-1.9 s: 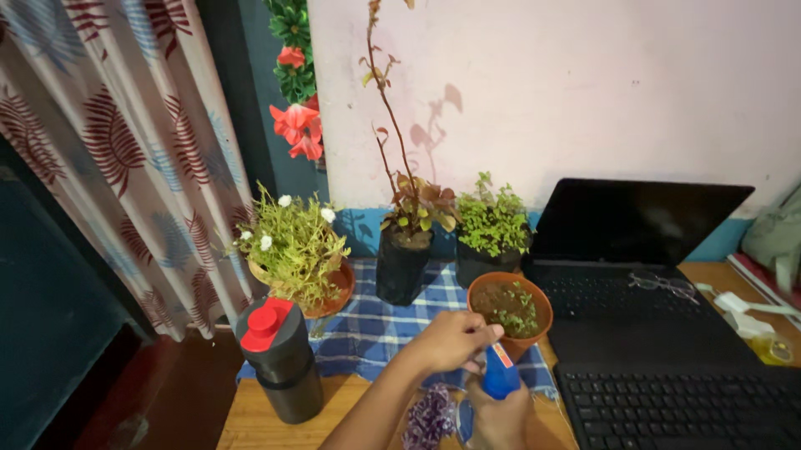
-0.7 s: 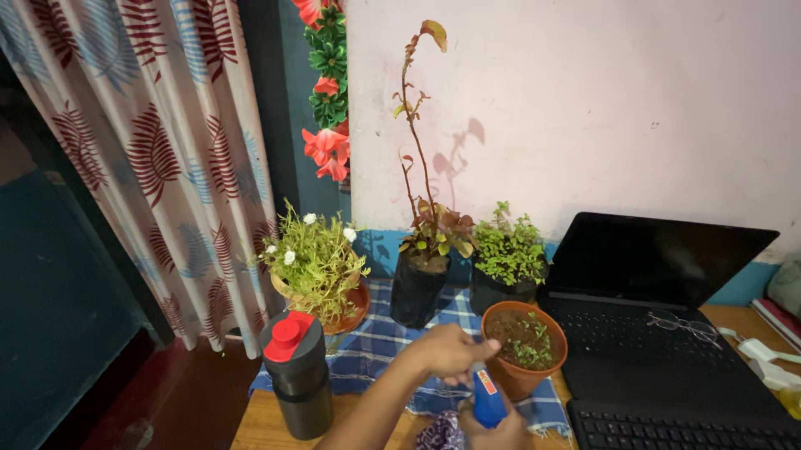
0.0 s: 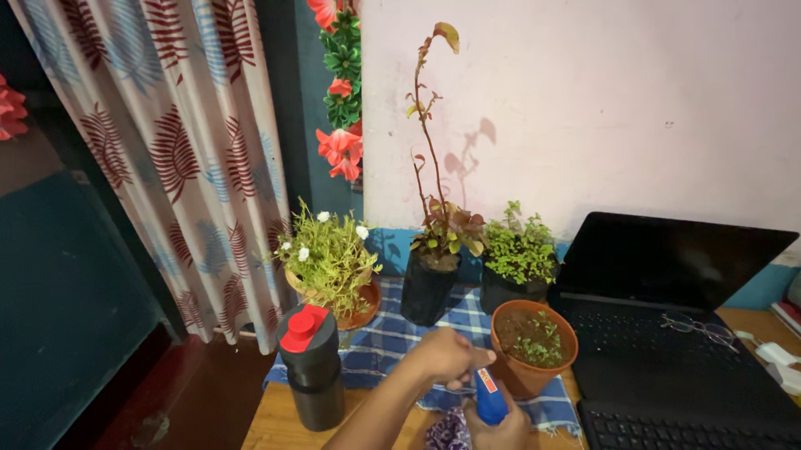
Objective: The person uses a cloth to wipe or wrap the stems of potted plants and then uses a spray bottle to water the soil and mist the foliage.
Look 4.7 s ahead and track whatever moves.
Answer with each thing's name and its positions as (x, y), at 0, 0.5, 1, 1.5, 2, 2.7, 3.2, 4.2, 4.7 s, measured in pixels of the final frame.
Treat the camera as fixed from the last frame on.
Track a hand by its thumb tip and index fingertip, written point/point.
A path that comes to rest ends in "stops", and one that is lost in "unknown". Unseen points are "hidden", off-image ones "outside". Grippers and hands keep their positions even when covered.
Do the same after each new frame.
clear spray bottle with blue trigger head: (487, 418) (499, 414) (487, 408) (477, 391) (413, 339) (403, 299) (410, 296) (420, 290) (422, 284)
left hand: (492, 357)/(475, 368) (497, 375)/(481, 384) (478, 368)/(468, 383) (466, 359)/(448, 351) (264, 305)/(264, 306) (344, 349)/(330, 330) (343, 358)/(321, 332) (346, 350)/(313, 315) (345, 354)/(312, 317)
right hand: (468, 401)/(486, 379) (463, 394)/(471, 374) (459, 392)/(465, 377) (449, 382)/(455, 374) (383, 326)/(392, 325) (368, 273)/(377, 268) (357, 278)/(377, 256) (369, 282)/(372, 269) (375, 285)/(381, 275)

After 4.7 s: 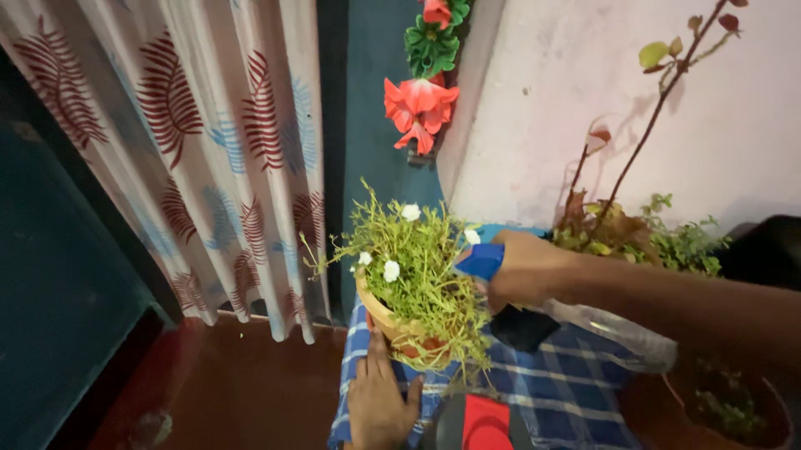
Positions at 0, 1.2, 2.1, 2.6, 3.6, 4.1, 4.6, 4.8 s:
clear spray bottle with blue trigger head: (569, 312) (558, 320) (547, 328) (535, 336) (552, 351) (562, 356) (567, 343) (573, 336)
right hand: (491, 309)/(494, 292) (475, 290)/(476, 283) (482, 308)/(491, 288) (479, 312)/(466, 276) (492, 326)/(484, 300) (510, 319)/(514, 300) (516, 314)/(506, 292) (521, 309)/(510, 285)

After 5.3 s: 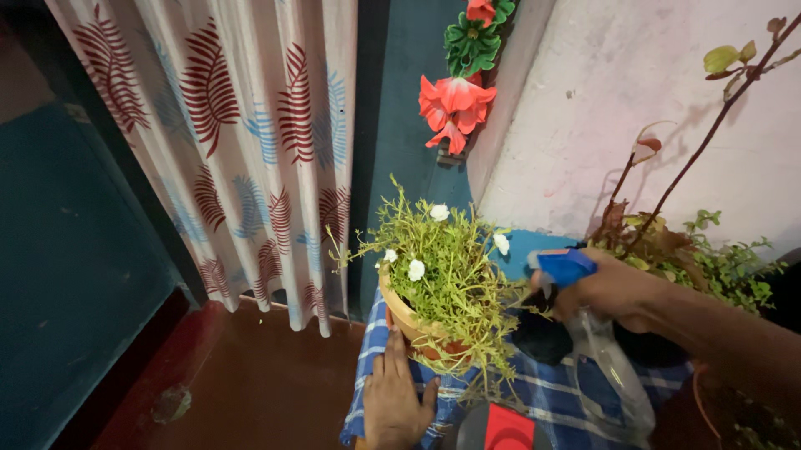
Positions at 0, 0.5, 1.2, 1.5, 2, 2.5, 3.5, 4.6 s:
clear spray bottle with blue trigger head: (597, 340) (560, 397) (539, 390) (565, 369) (550, 373) (555, 384) (545, 389) (544, 381)
right hand: (557, 312)/(536, 284) (530, 371)/(536, 332) (509, 343)/(507, 323) (538, 330)/(532, 311) (508, 326)/(499, 303) (509, 336)/(501, 317) (499, 333)/(499, 319) (506, 340)/(504, 331)

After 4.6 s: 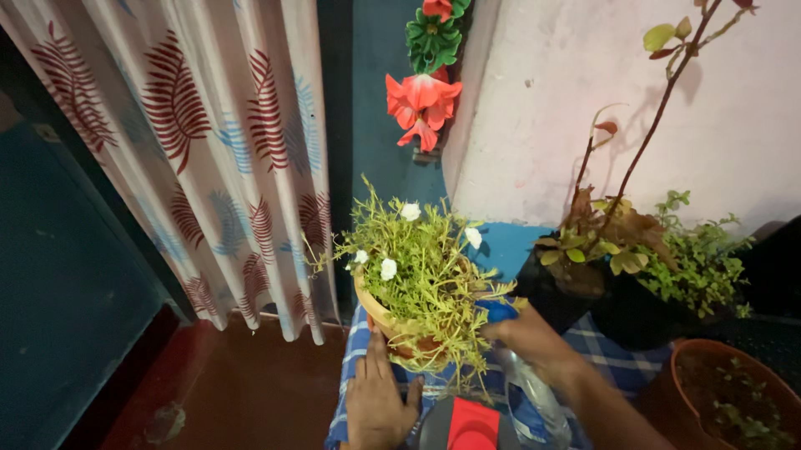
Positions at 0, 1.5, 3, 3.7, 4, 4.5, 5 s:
clear spray bottle with blue trigger head: (523, 375) outside (380, 380) (347, 370) (334, 385) (336, 378) (343, 367)
left hand: (418, 382)/(371, 328) outside (409, 316)/(401, 337) (418, 273)/(395, 314) (412, 286)/(382, 325) (416, 291)/(413, 340) (412, 287)/(405, 328)
right hand: (485, 336)/(483, 327) outside/(356, 442) (362, 396)/(417, 368) (364, 312)/(372, 322) (350, 311)/(348, 326) (345, 320)/(343, 334) (372, 324)/(385, 322)

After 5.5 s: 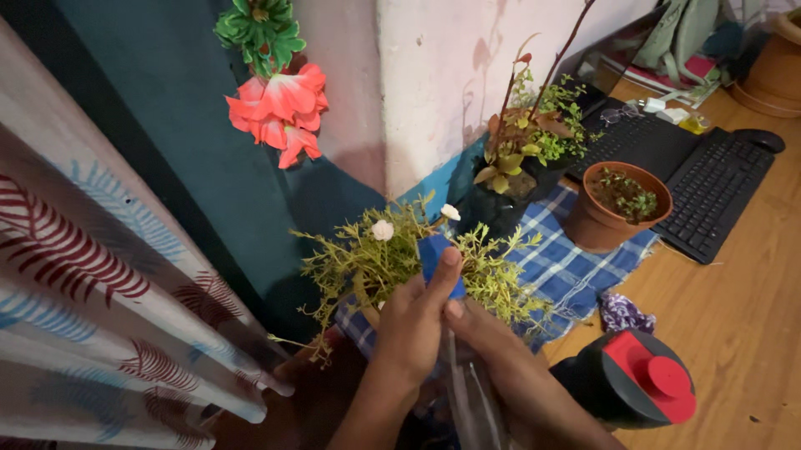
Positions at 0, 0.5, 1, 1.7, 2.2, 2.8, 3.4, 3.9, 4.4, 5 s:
clear spray bottle with blue trigger head: (463, 369) (469, 361) (470, 375) (462, 373) (464, 372) (489, 365) (490, 351) (489, 342) (485, 336) (487, 335)
left hand: (447, 254)/(456, 298) (458, 266)/(469, 295) (487, 273)/(472, 311) (461, 274)/(459, 310) (475, 286)/(472, 322) (496, 293)/(482, 309) (488, 279)/(475, 298) (489, 272)/(467, 295) (486, 265)/(471, 282) (489, 267)/(467, 278)
right hand: (455, 301)/(431, 318) (458, 309)/(443, 313) (455, 291)/(442, 306) (447, 295)/(434, 317) (460, 320)/(450, 324) (486, 307)/(479, 322) (479, 291)/(470, 311) (470, 278)/(463, 303) (472, 275)/(462, 296) (473, 277)/(465, 294)

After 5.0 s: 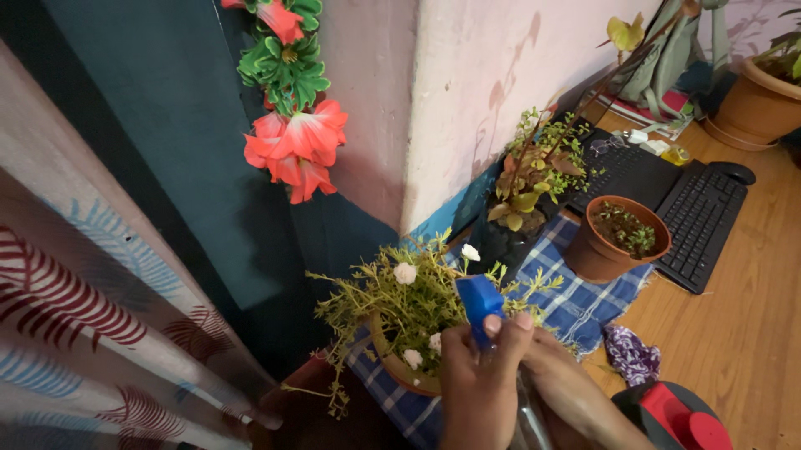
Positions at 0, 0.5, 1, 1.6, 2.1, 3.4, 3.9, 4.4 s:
clear spray bottle with blue trigger head: (516, 387) (517, 403) (531, 425) (543, 437) (553, 441) (543, 439) (527, 449) (517, 445)
left hand: (522, 319)/(490, 324) (513, 318)/(493, 327) (512, 314)/(500, 323) (527, 320)/(525, 334) (533, 326)/(533, 340) (530, 323)/(529, 342) (531, 332)/(522, 340) (522, 336)/(504, 343)
right hand: (497, 324)/(486, 339) (487, 326)/(481, 352) (491, 323)/(477, 344) (505, 323)/(497, 349) (511, 324)/(500, 345) (524, 326)/(505, 345) (515, 334)/(498, 342) (500, 340)/(482, 354)

